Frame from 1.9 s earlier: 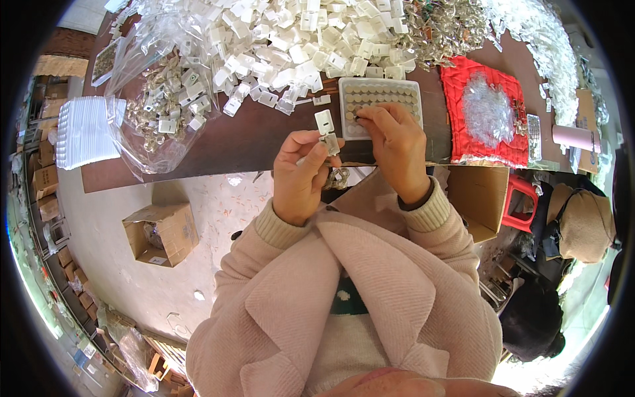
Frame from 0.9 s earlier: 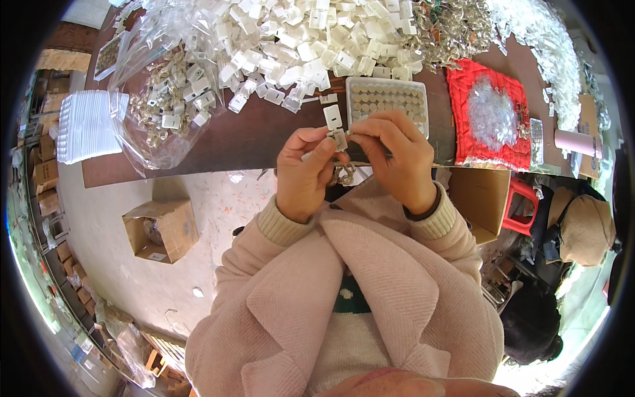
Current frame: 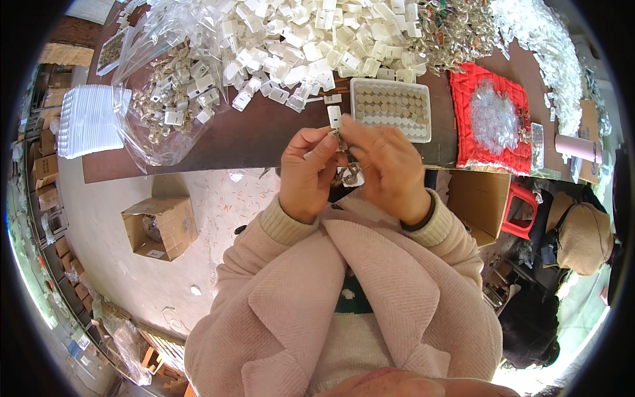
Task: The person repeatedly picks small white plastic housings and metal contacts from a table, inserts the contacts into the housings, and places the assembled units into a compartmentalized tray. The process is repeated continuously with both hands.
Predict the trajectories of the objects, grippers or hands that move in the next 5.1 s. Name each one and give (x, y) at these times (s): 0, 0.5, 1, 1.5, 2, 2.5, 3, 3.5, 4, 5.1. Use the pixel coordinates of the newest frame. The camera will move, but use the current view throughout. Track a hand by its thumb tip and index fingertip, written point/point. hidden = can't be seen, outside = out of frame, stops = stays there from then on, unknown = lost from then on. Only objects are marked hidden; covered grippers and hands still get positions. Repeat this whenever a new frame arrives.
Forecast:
white hinged plastic housing with metal clasp: (336, 127) (338, 128) (336, 127) (349, 146) (340, 151) (362, 161) (366, 162) (368, 162) (378, 162) (376, 164)
left hand: (327, 137)/(328, 132) (327, 140)/(327, 133) (322, 143)/(324, 136) (331, 152)/(338, 146) (323, 141)/(334, 141) (344, 153)/(349, 151) (354, 155)/(358, 152) (356, 156)/(362, 152) (364, 157)/(370, 147) (368, 166)/(367, 154)
right hand: (359, 148)/(353, 127) (365, 133)/(361, 123) (348, 159)/(346, 141) (355, 141)/(354, 127) (353, 160)/(349, 152) (383, 182)/(383, 160) (465, 151)/(469, 141) (473, 138)/(477, 128) (466, 140)/(465, 137) (390, 163)/(392, 157)

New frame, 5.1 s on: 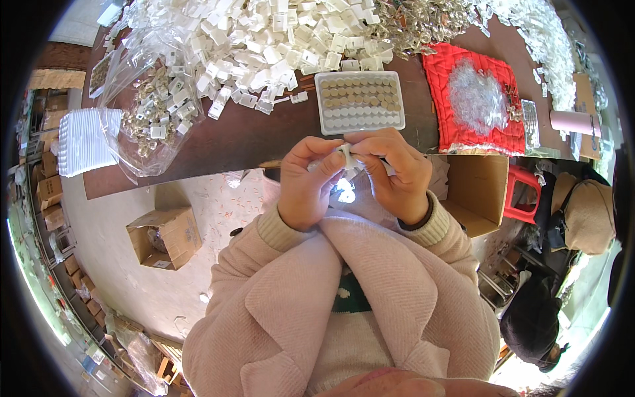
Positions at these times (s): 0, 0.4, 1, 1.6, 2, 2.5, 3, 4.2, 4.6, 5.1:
white hinged plastic housing with metal clasp: (344, 156) (344, 159) (312, 147) (316, 150) (324, 150) (333, 151) (315, 159) hidden hidden hidden
metal key clasp with small LED board: hidden hidden hidden hidden (427, 42) (442, 81) (379, 136) (341, 148) (324, 135) (350, 140)
left hand: (335, 158)/(335, 147) (336, 162)/(334, 149) (311, 144)/(319, 137) (321, 145)/(321, 144) (323, 140)/(322, 145) (350, 150)/(353, 142) (348, 149)/(343, 130) (315, 134)/(318, 139) (308, 126)/(306, 124) (282, 118)/(282, 113)
right hand: (360, 153)/(359, 147) (360, 154)/(357, 149) (387, 39)/(375, 30) (373, 39)/(363, 31) (432, 38)/(437, 31) (453, 80)/(455, 78) (390, 125)/(395, 103) (358, 75)/(361, 53) (339, 140)/(332, 125) (347, 137)/(345, 122)

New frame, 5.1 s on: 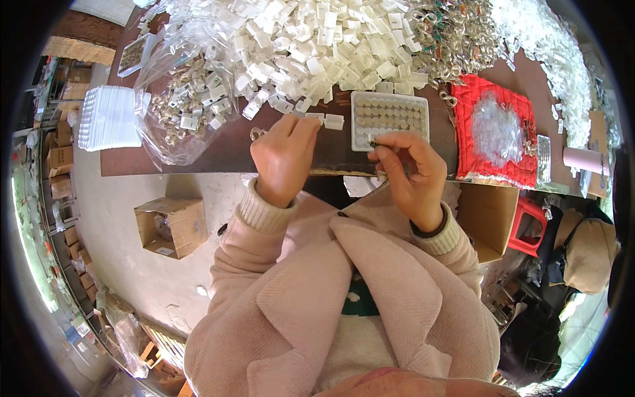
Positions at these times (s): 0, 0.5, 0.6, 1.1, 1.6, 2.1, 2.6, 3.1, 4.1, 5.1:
white hinged plastic housing with metal clasp: hidden hidden (300, 167) (310, 167) (306, 166) (307, 162) (310, 163) (305, 166) (307, 174) (315, 158)
white hinged plastic housing: (327, 120) (338, 145) (340, 147) (331, 153) (330, 146) (334, 141) (334, 144) (325, 139) (327, 148) (335, 142)
metal key clasp with small LED board: (378, 159) (365, 165) (366, 167) (350, 165) (343, 165) (338, 181) (339, 184) (339, 177) (341, 177) (344, 184)
left hand: (314, 128)/(316, 124) (327, 157)/(320, 138) (335, 161)/(322, 133) (341, 170)/(332, 142) (335, 166)/(320, 150) (331, 162)/(321, 147) (333, 166)/(324, 151) (329, 163)/(315, 149) (329, 166)/(315, 154) (324, 153)/(324, 144)
right hand: (376, 155)/(376, 141) (366, 150)/(366, 138) (368, 151)/(367, 139) (361, 162)/(353, 151) (354, 171)/(347, 153) (356, 165)/(351, 153) (363, 172)/(353, 156) (349, 174)/(355, 149) (354, 166)/(363, 142) (377, 125)/(371, 113)

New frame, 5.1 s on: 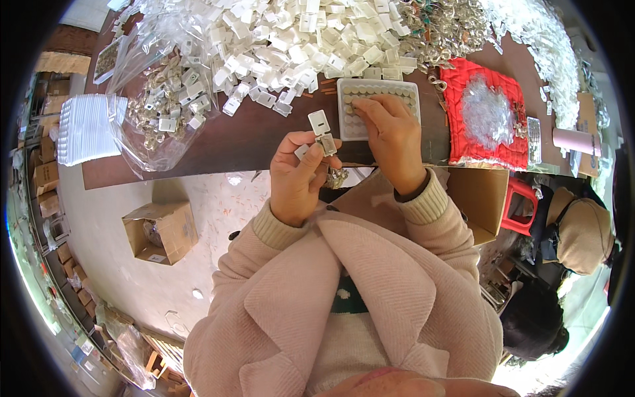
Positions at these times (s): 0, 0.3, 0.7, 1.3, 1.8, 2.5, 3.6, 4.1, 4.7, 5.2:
white hinged plastic housing: (322, 133) (328, 130) (333, 131) (330, 131) (330, 128) (331, 137) (334, 155) (345, 156) (346, 155) (352, 159)
metal key clasp with small LED board: (335, 177) (338, 174) (341, 177) (339, 178) (338, 176) (340, 186) (343, 195) (357, 190) stops
left hand: (311, 146)/(311, 136) (315, 142)/(315, 131) (322, 147)/(322, 136) (320, 143)/(321, 137) (318, 141)/(320, 134) (317, 148)/(321, 142) (322, 147)/(328, 147) (335, 152)/(338, 148) (334, 151)/(336, 144) (339, 155)/(342, 146)
right hand: (365, 113)/(359, 101) (362, 117)/(360, 108) (353, 149)/(346, 137) (356, 139)/(348, 122) (350, 133)/(348, 124) (354, 133)/(352, 117) (347, 177)/(345, 158) (467, 138)/(470, 130) (472, 132)/(476, 125) (451, 129)/(450, 119)

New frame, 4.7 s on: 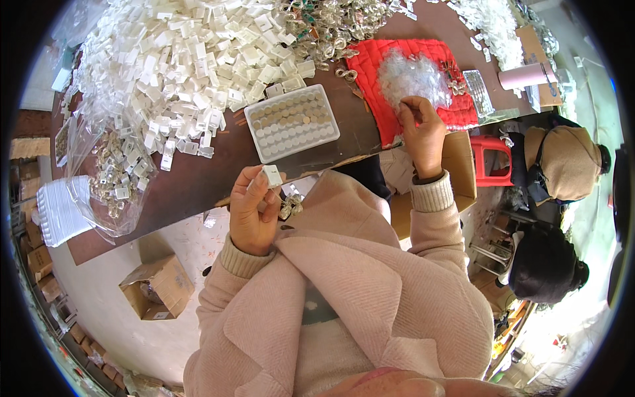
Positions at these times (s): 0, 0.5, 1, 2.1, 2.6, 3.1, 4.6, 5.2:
white hinged plastic housing: (271, 176) (278, 177) (268, 181) (206, 216) (210, 186) (221, 195) (225, 199) (225, 198)
white hinged plastic housing: (205, 150) (205, 150) (205, 150) (210, 146) (214, 157) (232, 174) (241, 183) (236, 178)
metal key clasp with small LED board: (290, 205) (292, 209) (282, 208) (224, 215) (242, 197) (252, 205) (260, 212) hidden
metal key clasp with small LED board: (347, 75) (347, 75) (347, 75) (347, 75) (347, 75) (347, 75) (260, 186) (272, 181)
left hand: (258, 176)/(260, 168) (264, 178)/(266, 168) (257, 179)/(261, 169) (190, 190)/(192, 181) (228, 172)/(224, 165) (240, 183)/(235, 179) (254, 194)/(239, 186) (247, 188)/(236, 173)
right hand: (403, 108)/(404, 100) (369, 114)/(364, 105) (287, 174)/(271, 162) (217, 162)/(214, 155) (234, 170)/(234, 164) (277, 158)/(271, 151) (280, 193)/(266, 186) (274, 179)/(265, 171)

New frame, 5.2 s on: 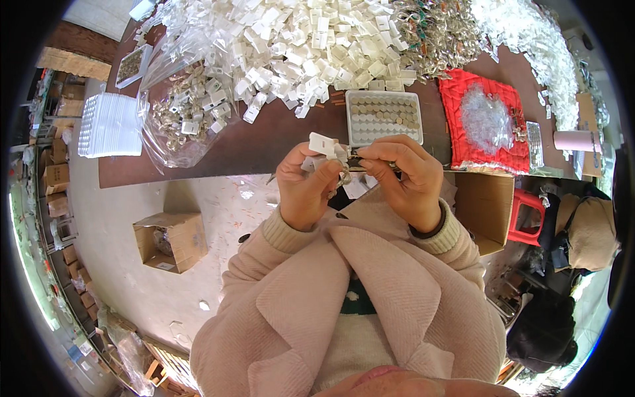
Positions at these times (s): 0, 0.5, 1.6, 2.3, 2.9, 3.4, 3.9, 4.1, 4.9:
white hinged plastic housing: (330, 148) (329, 152) (326, 142) (340, 143) (342, 139) (335, 137) (332, 133) (334, 139) hidden
metal key clasp with small LED board: (369, 161) (353, 163) (360, 172) (347, 174) (350, 172) (342, 171) (341, 169) (340, 179) hidden
left hand: (335, 162)/(328, 145) (336, 166)/(326, 155) (324, 161)/(317, 151) (332, 154)/(331, 144) (336, 153)/(334, 143) (327, 149)/(327, 141) (325, 147)/(326, 139) (324, 150)/(327, 144) (344, 169)/(353, 161)
right hand: (367, 160)/(365, 149) (353, 169)/(348, 154) (345, 173)/(344, 158) (386, 120)/(384, 111) (365, 152)/(355, 140) (371, 124)/(360, 104) (347, 139)/(347, 131) (348, 153)/(344, 139) (365, 159)/(370, 150)

